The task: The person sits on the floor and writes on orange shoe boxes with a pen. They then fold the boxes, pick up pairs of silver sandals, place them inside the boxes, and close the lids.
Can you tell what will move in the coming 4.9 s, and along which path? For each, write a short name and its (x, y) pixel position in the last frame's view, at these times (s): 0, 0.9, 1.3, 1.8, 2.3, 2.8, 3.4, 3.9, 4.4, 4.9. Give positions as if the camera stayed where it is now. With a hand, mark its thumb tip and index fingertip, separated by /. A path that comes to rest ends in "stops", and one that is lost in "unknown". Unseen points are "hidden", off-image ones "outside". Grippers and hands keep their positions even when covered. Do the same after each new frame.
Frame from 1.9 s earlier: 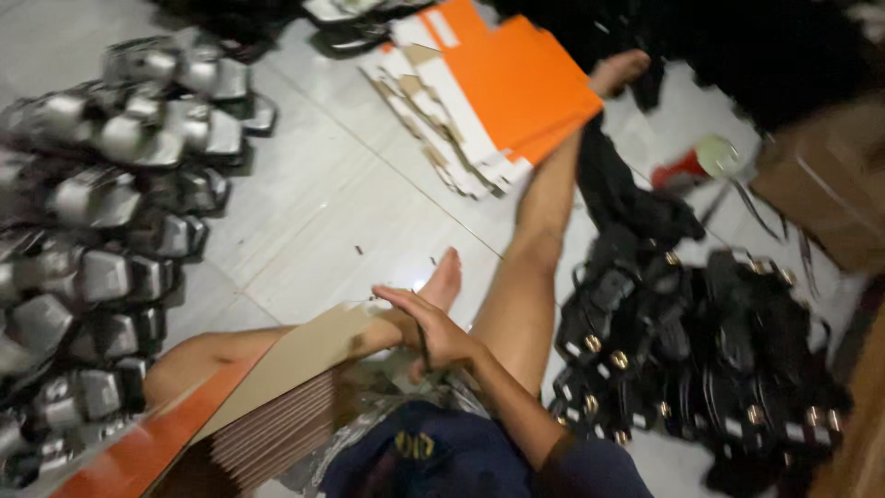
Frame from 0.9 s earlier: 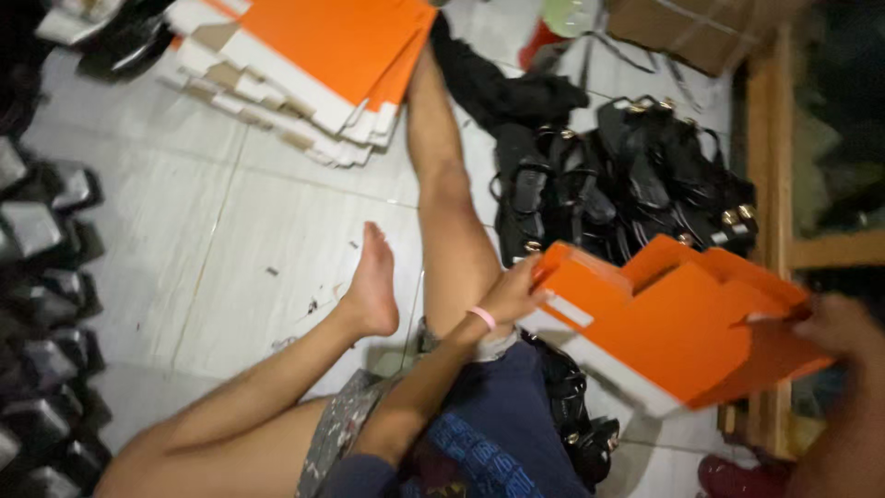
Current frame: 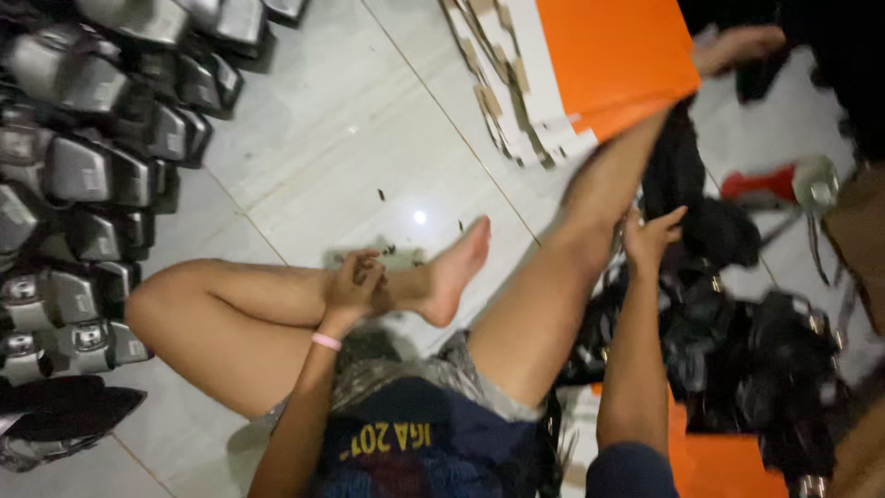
stack of flat orange shoe boxes: (574, 69) (577, 39) (579, 110) (261, 245) (218, 254) (393, 149) (404, 137) (318, 241) (282, 216) (265, 221)
left hand: (378, 269)/(374, 258) (375, 276)/(370, 262) (378, 280)/(372, 266) (414, 378)/(333, 278) (226, 291)/(170, 271) (310, 165)/(292, 135) (341, 203)/(285, 136) (305, 228)/(213, 161) (311, 223)/(254, 171) (307, 205)/(247, 191)
right hand: (638, 204)/(679, 203) (610, 107)/(586, 101) (577, 181)/(591, 160) (439, 319)/(462, 231) (358, 181)/(351, 178) (514, 113)/(526, 95) (525, 146)/(518, 125) (513, 187)/(525, 114) (498, 151)/(513, 118) (473, 132)/(506, 118)

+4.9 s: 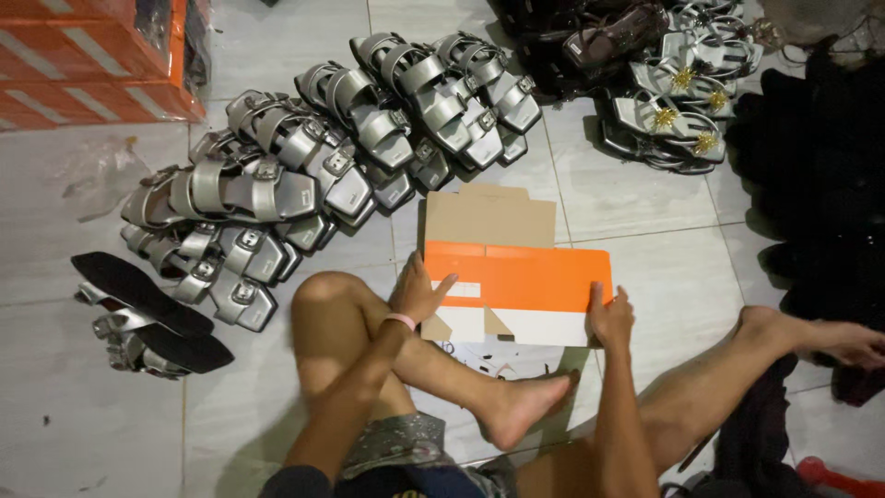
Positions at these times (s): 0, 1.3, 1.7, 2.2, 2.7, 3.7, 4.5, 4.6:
stack of flat orange shoe boxes: (505, 266) (518, 214) stops
orange shoe box: (514, 279) (520, 288) (809, 224) (555, 268) (553, 260) (532, 270) (487, 252) (486, 252)
left hand: (456, 276)/(417, 248) (457, 315)/(485, 317) (517, 342)/(530, 297) (468, 275)/(470, 248) (473, 282)/(489, 279) (488, 276)/(465, 250) (347, 175)/(335, 177) (336, 173)/(321, 179)
right hand: (593, 281)/(618, 284) (700, 405)/(688, 395) (631, 342)/(637, 310) (531, 278)/(551, 266) (585, 275)/(592, 258) (547, 272)/(568, 239) (542, 319)/(568, 289) (537, 316)/(565, 285)

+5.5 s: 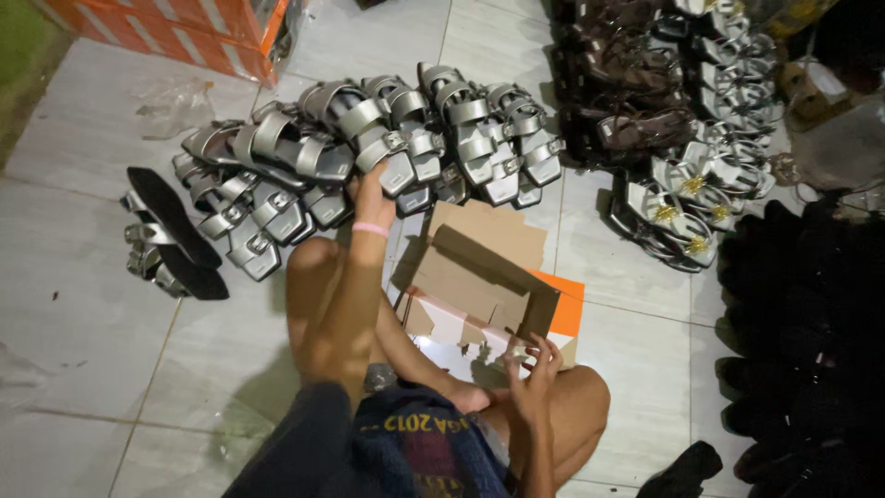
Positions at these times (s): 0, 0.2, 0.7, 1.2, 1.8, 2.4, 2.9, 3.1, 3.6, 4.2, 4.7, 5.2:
orange shoe box: (484, 286) (508, 296) stops
silver sandal: (362, 133) (381, 145) (492, 301) (487, 311) (495, 307) (491, 309) (484, 307) (481, 306) (473, 303) stops
silver sandal: (353, 125) (367, 134) (533, 354) (566, 379) (572, 420) (563, 398) (514, 304) (519, 306) (509, 309) (514, 295) (507, 300) (492, 289)
left hand: (395, 153)/(377, 136) (407, 188)/(388, 159) (483, 441)/(484, 345) (442, 286)/(446, 269) (459, 292)/(466, 275) (455, 293)/(472, 277) (463, 307)/(487, 268) (460, 293)/(480, 274) (453, 284)/(472, 275) (462, 282)/(480, 269) (453, 286)/(470, 268) (428, 269)/(443, 241)
right hand: (509, 357)/(534, 335) (525, 359)/(557, 347) (536, 389)/(520, 363) (620, 423)/(604, 392) (631, 452)/(614, 417) (616, 440)/(602, 410) (539, 332)/(524, 317) (533, 332)/(525, 320) (539, 334)/(542, 309) (527, 331)/(540, 293) (533, 331)/(536, 309) (554, 350)/(558, 317)

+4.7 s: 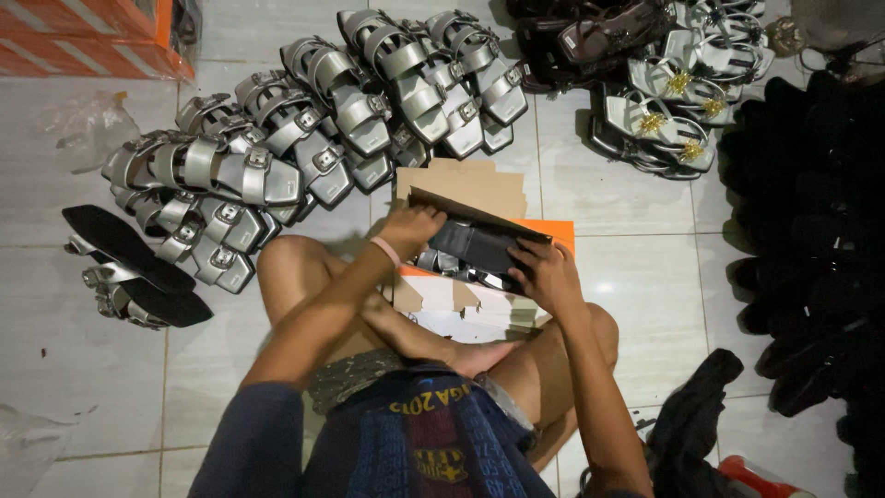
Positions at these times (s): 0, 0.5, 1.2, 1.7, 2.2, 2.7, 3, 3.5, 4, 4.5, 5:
orange shoe box: (477, 246) (477, 246) (469, 245) (458, 244) (464, 241) (462, 242) (463, 246) (460, 247) (457, 242) (447, 238) (451, 244)
silver sandal: (481, 246) (464, 238) (464, 238) (464, 238) hidden hidden hidden hidden hidden hidden hidden
left hand: (424, 242)/(437, 220) (390, 232)/(399, 199) (419, 266)/(414, 220) (417, 258)/(409, 216) (416, 258)/(398, 215) (429, 283)/(438, 260) (435, 280)/(442, 269) (450, 278)/(441, 268) (438, 285)/(447, 280) (433, 286)/(440, 279) (435, 275)/(442, 270)
right hand: (512, 273)/(512, 250) (535, 288)/(534, 254) (515, 284)/(519, 247) (467, 235)/(492, 203) (478, 279)/(470, 240) (489, 293)/(478, 266) (488, 296)/(474, 275) (463, 288)/(475, 284) (465, 288)/(465, 278) (463, 287)/(455, 282) (467, 280)/(470, 271)

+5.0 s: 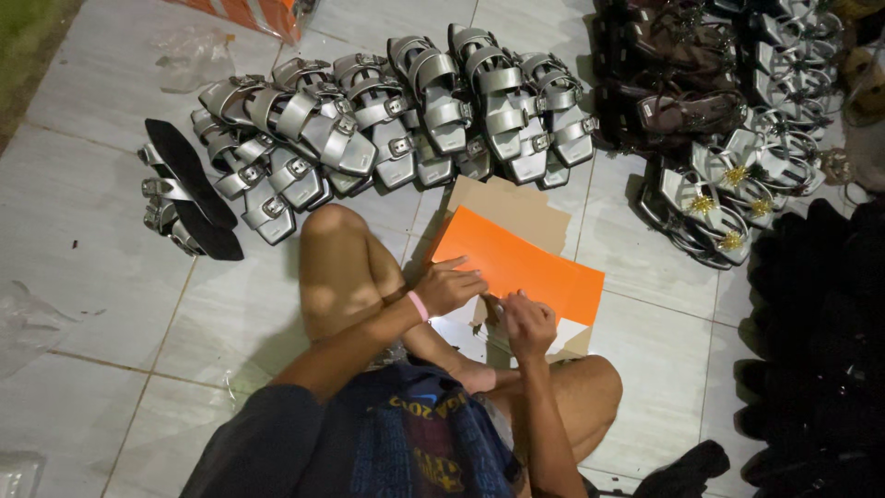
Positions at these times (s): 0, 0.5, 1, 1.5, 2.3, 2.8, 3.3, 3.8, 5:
orange shoe box: (501, 263) (501, 254) (167, 369) (176, 329) (187, 289) (173, 299) (187, 392) stops
orange shoe box: hidden hidden (521, 266) (521, 266) (521, 266) (521, 266) (521, 266) (529, 277) (526, 298)
left hand: (477, 287)/(485, 284) (491, 291)/(533, 228) (168, 382)/(212, 325) (165, 367)/(186, 320) outside (283, 308)/(259, 275) (344, 310)/(342, 283) (471, 289)/(493, 291) (482, 281)/(495, 279)
right hand: (505, 301)/(512, 293) (515, 312)/(522, 304) (514, 324)/(515, 320) (497, 310)/(497, 308) (486, 310)/(484, 308) (501, 309)/(505, 304) (498, 308)/(500, 305) (476, 348)/(484, 329) (564, 344)/(574, 331)

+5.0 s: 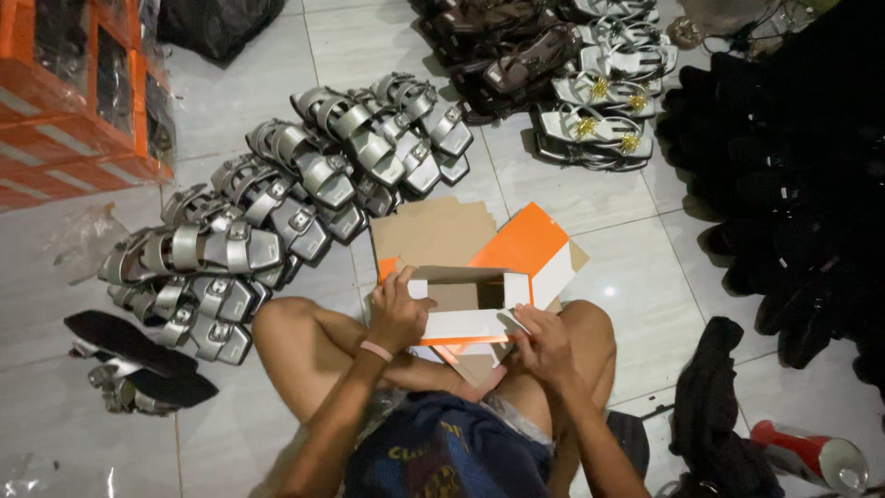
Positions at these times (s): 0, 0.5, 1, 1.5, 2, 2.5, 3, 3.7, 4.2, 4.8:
orange shoe box: (467, 304) (466, 316) (461, 318) (453, 293) (450, 296) (442, 290) (442, 290) (454, 297) stops
silver sandal: (205, 249) (205, 249) (205, 249) (205, 249) (205, 249) (195, 249) (221, 270) (456, 344) (446, 314) (461, 316)
silver sandal: hidden hidden hidden hidden (176, 245) (167, 253) (190, 269) (526, 357) (627, 296) (483, 351)
left hand: (422, 310)/(433, 302) (430, 327)/(420, 308) (424, 306)/(411, 294) (387, 249)/(392, 265) (300, 302)/(306, 295) (239, 241)/(215, 259) (239, 295)/(244, 289) (384, 338)/(401, 319) (410, 323)/(404, 292) (418, 377)/(447, 351)
right hand: (516, 329)/(517, 313) (523, 297)/(520, 297) (497, 316)/(518, 282) (508, 342)/(500, 323) (486, 352)/(501, 331) (477, 353)/(481, 343) (462, 354)/(465, 344) (587, 360)/(568, 338) (665, 337)/(653, 314) (530, 356)/(519, 333)

